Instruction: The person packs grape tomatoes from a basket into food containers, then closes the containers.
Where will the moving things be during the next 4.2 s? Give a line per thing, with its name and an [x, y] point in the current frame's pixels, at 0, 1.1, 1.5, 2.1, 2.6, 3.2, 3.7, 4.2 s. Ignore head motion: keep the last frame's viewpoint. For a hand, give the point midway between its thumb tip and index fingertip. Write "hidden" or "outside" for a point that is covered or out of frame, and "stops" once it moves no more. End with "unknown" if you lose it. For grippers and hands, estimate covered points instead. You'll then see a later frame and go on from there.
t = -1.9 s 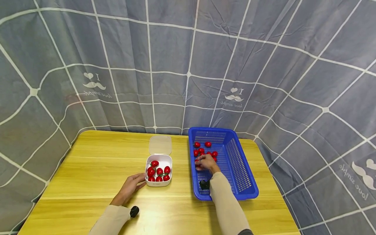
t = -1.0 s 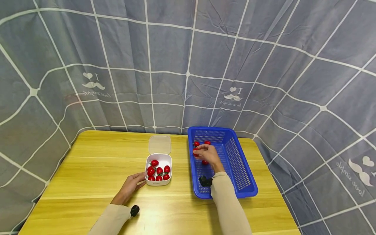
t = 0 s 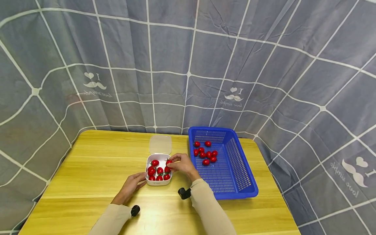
red grape tomato: [169, 163] [165, 171] stops
right hand: [166, 163] [168, 163] [182, 153] [200, 150] [206, 157] [203, 163] [201, 166] [199, 159]

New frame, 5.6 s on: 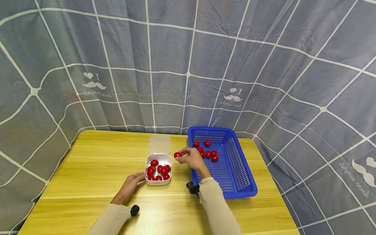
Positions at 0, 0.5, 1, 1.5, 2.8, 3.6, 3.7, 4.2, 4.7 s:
red grape tomato: [178, 155] [164, 167] [162, 172] [156, 178] stops
red grape tomato: [214, 159] [214, 159] [214, 159] [214, 159] hidden [214, 159] [214, 159] [211, 158] [204, 150]
right hand: [175, 157] [161, 168] [157, 173] [159, 171] [203, 149] [211, 161] [211, 161] [207, 156] [202, 150]

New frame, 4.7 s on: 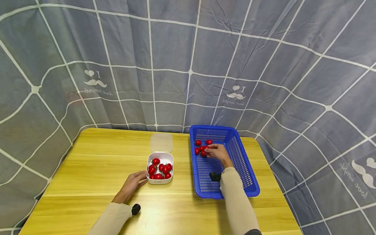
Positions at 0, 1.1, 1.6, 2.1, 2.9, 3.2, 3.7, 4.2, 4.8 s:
red grape tomato: [206, 149] [179, 152] [166, 160] [161, 166] stops
right hand: [204, 149] [177, 153] [163, 162] [158, 167] [172, 153] [186, 145] [201, 143] [211, 148] [214, 154]

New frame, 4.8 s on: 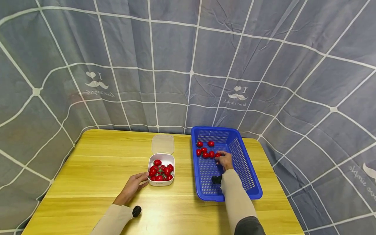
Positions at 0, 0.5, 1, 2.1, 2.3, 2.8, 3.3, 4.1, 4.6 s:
red grape tomato: [218, 155] [218, 156] [217, 150] [206, 146] [201, 147] [187, 154] [173, 164] [169, 172] [168, 177]
right hand: [215, 157] [215, 158] [214, 151] [203, 146] [198, 148] [183, 155] [169, 166] [166, 174] [179, 157]

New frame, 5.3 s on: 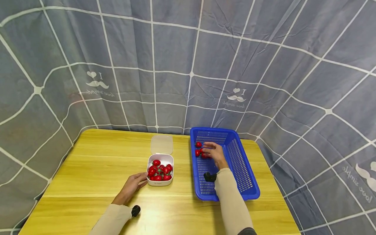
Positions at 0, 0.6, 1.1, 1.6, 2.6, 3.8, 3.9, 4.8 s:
red grape tomato: [210, 155] [210, 155] [210, 156] [210, 153] [200, 148] [168, 157] [167, 159] [165, 162]
right hand: [202, 147] [208, 155] [207, 157] [207, 153] [198, 149] [165, 159] [164, 160] [171, 153]

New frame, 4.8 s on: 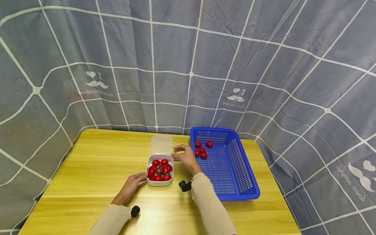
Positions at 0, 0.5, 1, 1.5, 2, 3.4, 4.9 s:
red grape tomato: [204, 155] [204, 155] [204, 155] [203, 155] [202, 155] [193, 146] [161, 161]
right hand: [170, 153] [188, 146] [203, 147] [201, 156] [199, 157] [190, 147] [162, 160]

